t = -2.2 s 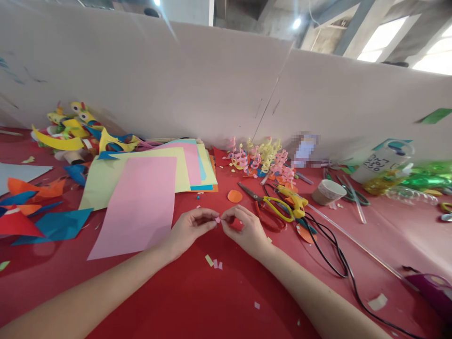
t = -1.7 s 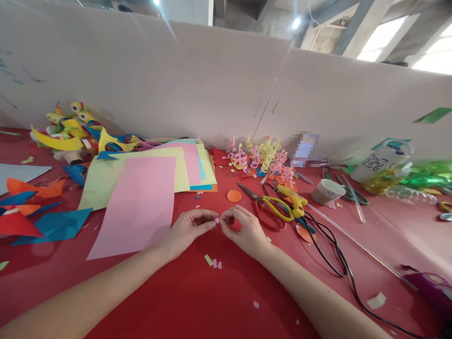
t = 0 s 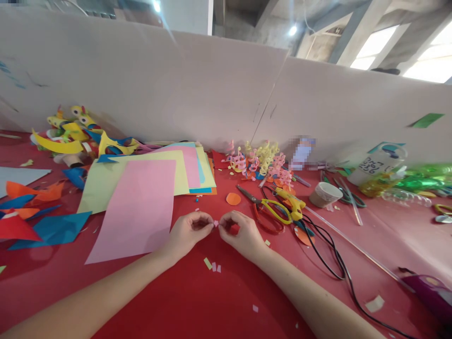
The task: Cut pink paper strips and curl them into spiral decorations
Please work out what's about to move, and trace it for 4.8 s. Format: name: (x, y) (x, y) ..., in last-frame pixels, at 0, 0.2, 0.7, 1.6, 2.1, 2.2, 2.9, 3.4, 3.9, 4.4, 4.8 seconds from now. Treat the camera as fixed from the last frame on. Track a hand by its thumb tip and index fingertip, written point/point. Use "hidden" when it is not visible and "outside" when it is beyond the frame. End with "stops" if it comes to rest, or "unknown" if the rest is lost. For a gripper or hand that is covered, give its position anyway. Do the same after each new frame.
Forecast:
small pink paper piece: (215, 223) (215, 225) (217, 223) (216, 225) (216, 225) (215, 226) (230, 210) (229, 210) (229, 210) (229, 210) hidden
large pink paper sheet: (136, 207) (136, 207) (136, 207) (136, 207) (136, 207) (136, 207) (136, 207) (125, 195) (124, 198) stops
blue paper piece: (57, 229) (57, 229) (57, 229) (57, 229) (57, 229) (57, 229) (57, 229) (57, 229) (82, 225) (121, 219) (197, 231)
left hand: (213, 226)/(214, 227) (212, 226)/(213, 227) (213, 223)/(214, 227) (211, 226)/(213, 229) (211, 226)/(212, 228) (210, 228)/(212, 230) (178, 210)/(180, 205) (152, 186)/(157, 180) unknown
right hand: (223, 228)/(221, 228) (223, 229)/(221, 229) (223, 227)/(222, 227) (221, 229)/(221, 229) (221, 229)/(221, 229) (221, 231)/(219, 230) (238, 211)/(233, 213) (236, 213)/(232, 212) (239, 206)/(236, 207) (243, 201)/(240, 214) (220, 216)/(219, 219)

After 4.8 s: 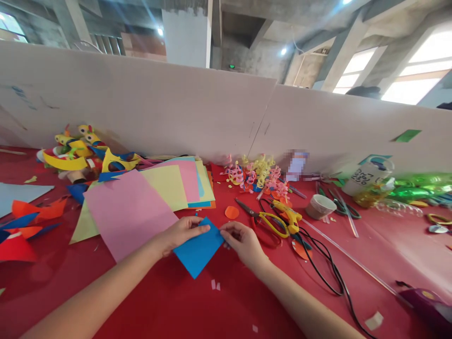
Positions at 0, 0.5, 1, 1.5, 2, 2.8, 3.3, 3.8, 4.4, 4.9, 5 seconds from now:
blue paper piece: (199, 247) (209, 233) (209, 233) (209, 234) (207, 229) (208, 222) (209, 222) (209, 223) (210, 222) (213, 218) (212, 215)
left hand: (213, 229)/(214, 233) (212, 230)/(212, 232) (213, 230)/(213, 231) (212, 230)/(214, 230) (200, 213)/(209, 218) (211, 225)/(213, 220) (214, 228)/(216, 227) (213, 227)/(213, 226) (213, 227)/(214, 226) (204, 220)/(214, 225) (210, 228)/(219, 227)
right hand: (221, 232)/(221, 234) (231, 222)/(226, 227) (229, 223)/(226, 228) (230, 224)/(227, 230) (230, 224)/(228, 228) (229, 224)/(229, 228) (229, 223)/(235, 229) (234, 219)/(232, 225) (230, 225)/(234, 230) (226, 229)/(233, 233) (226, 228)/(233, 232)

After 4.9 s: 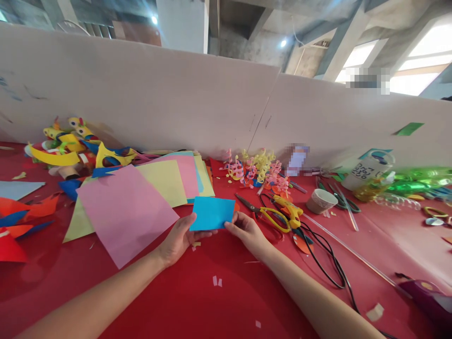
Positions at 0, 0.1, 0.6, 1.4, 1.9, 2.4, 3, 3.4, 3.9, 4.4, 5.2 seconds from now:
left hand: (203, 216)/(213, 221) (209, 224)/(218, 223) (221, 231)/(220, 233) (218, 233)/(219, 234) (218, 232)/(220, 237) (217, 232)/(219, 239) (219, 235)/(220, 229) (217, 232)/(216, 240) (217, 233)/(217, 241) (218, 234)/(220, 236) (215, 231)/(217, 237)
right hand: (226, 225)/(233, 228) (226, 223)/(233, 228) (223, 229)/(227, 233) (218, 233)/(225, 238) (221, 230)/(227, 237) (219, 233)/(221, 239) (220, 232)/(226, 241) (219, 233)/(216, 237) (220, 232)/(221, 240) (222, 230)/(225, 241) (219, 235)/(221, 244)

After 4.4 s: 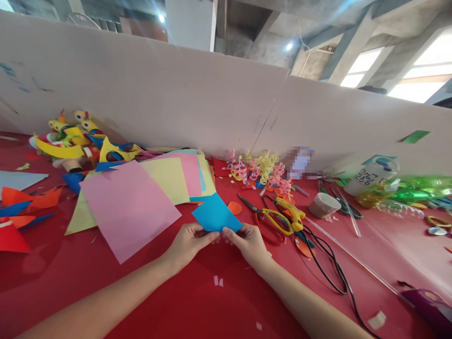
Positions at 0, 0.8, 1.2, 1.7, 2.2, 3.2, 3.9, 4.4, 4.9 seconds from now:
blue paper piece: (216, 215) (219, 216) (219, 217) (222, 219) stops
right hand: (224, 229)/(227, 241) (221, 234)/(223, 244) (219, 235)/(221, 240) (218, 237)/(220, 247) (217, 240)/(225, 248) (216, 240)/(220, 247) (214, 245)/(215, 247) stops

